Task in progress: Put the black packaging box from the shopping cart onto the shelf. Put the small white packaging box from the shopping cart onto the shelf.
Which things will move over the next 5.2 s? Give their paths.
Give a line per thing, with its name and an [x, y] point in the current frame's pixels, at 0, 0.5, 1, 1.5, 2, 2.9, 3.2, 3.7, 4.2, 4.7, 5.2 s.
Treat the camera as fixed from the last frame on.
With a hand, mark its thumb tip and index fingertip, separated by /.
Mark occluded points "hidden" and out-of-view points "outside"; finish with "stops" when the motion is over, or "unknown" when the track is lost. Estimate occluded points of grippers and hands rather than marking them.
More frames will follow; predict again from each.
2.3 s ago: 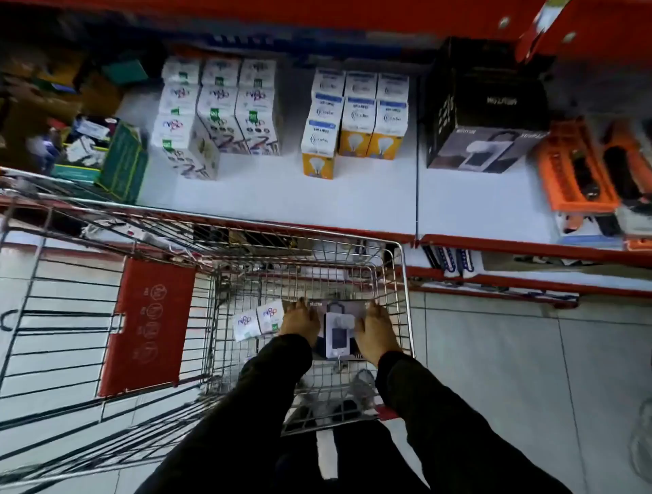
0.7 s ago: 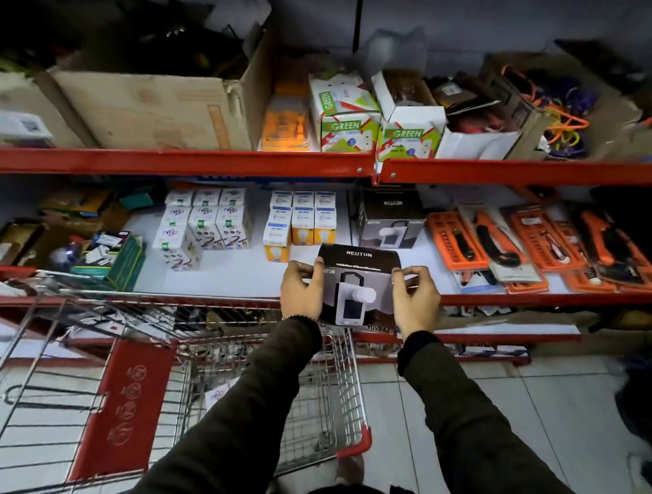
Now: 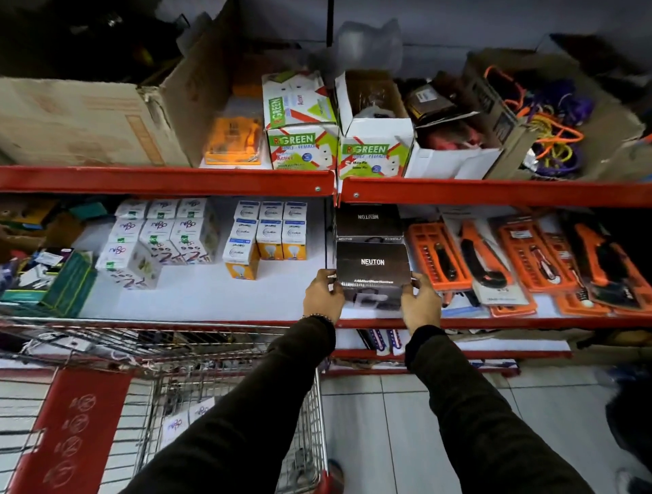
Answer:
small white Nippo box: [174, 426] [174, 426] [176, 426] [178, 425] [173, 416] [124, 306] [147, 274] [154, 269] stops
small white Nippo box: [202, 410] [202, 410] [200, 414] [198, 418] [199, 408] [166, 306] [177, 274] [181, 268] stops
white, blue and yellow bulb box: hidden hidden hidden [180, 479] [180, 479] [180, 479] [180, 479] [180, 479] [180, 479] [180, 479] [193, 460]
left hand: [336, 284]/[334, 275] [313, 291]/[309, 273] [206, 367]/[207, 349] [174, 446]/[176, 407] [162, 437]/[169, 401] [114, 325]/[117, 284] [128, 287]/[138, 253] [127, 276]/[146, 246] [134, 320]/[149, 289] [174, 481]/[181, 428] [187, 483]/[191, 444]
right hand: [408, 285]/[409, 275] [370, 286]/[375, 271] [247, 365]/[252, 345] [204, 421]/[195, 397] [205, 421]/[195, 386] [141, 335]/[158, 287] [169, 290]/[170, 257] [181, 277]/[177, 254] [175, 318]/[173, 292] [208, 435]/[191, 408] [220, 454]/[212, 432]

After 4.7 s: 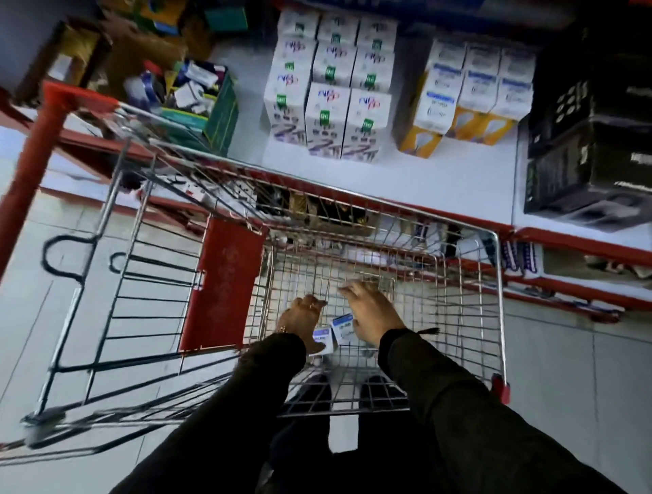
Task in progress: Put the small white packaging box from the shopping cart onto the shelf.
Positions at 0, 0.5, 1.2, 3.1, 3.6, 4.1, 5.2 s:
small white Nippo box: [327, 119] [327, 119] [327, 119] [327, 119] [327, 119] [327, 119] [326, 104]
white, blue and yellow bulb box: [322, 340] [331, 329] [416, 262] [464, 135] [467, 129] stops
white, blue and yellow bulb box: [344, 329] [349, 325] [451, 270] [503, 139] [504, 134] stops
left hand: [323, 344]/[322, 299] [327, 346]/[326, 313] [422, 278]/[414, 249] [468, 129]/[440, 143] [475, 118]/[448, 147] [481, 111]/[441, 146] [325, 96]/[326, 127]
right hand: [361, 314]/[341, 284] [361, 330]/[350, 309] [444, 296]/[455, 251] [514, 144]/[504, 147] [516, 139]/[508, 143] [520, 134]/[509, 144] [371, 113]/[376, 121]

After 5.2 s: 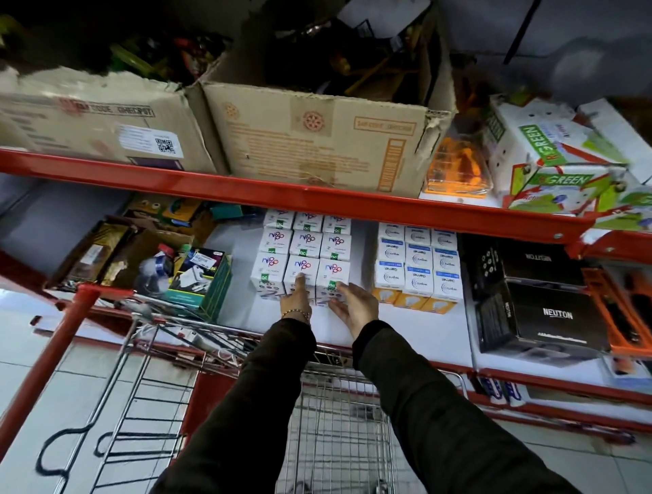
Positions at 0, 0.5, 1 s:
left hand: [298, 274]/[302, 291] [307, 282]/[295, 297] [415, 322]/[402, 329]
right hand: [334, 287]/[341, 287] [352, 281]/[350, 289] [488, 361]/[479, 360]

